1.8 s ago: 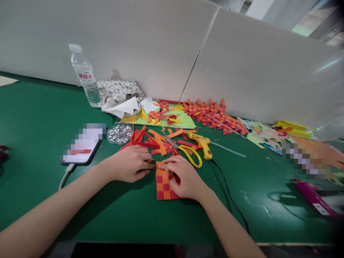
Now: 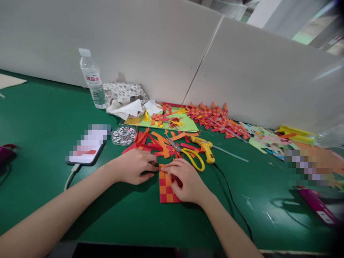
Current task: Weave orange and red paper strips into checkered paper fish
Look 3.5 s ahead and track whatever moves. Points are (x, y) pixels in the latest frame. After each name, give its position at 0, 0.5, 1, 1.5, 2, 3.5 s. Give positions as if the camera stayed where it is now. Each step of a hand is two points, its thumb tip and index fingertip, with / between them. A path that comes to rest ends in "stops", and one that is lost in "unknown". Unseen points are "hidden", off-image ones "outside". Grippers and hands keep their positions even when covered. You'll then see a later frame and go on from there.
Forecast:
right hand: (177, 182)/(168, 181) (177, 182)/(173, 183) (181, 176)/(175, 179) (193, 168)/(190, 173) (195, 194)/(184, 195) (180, 181)/(184, 182)

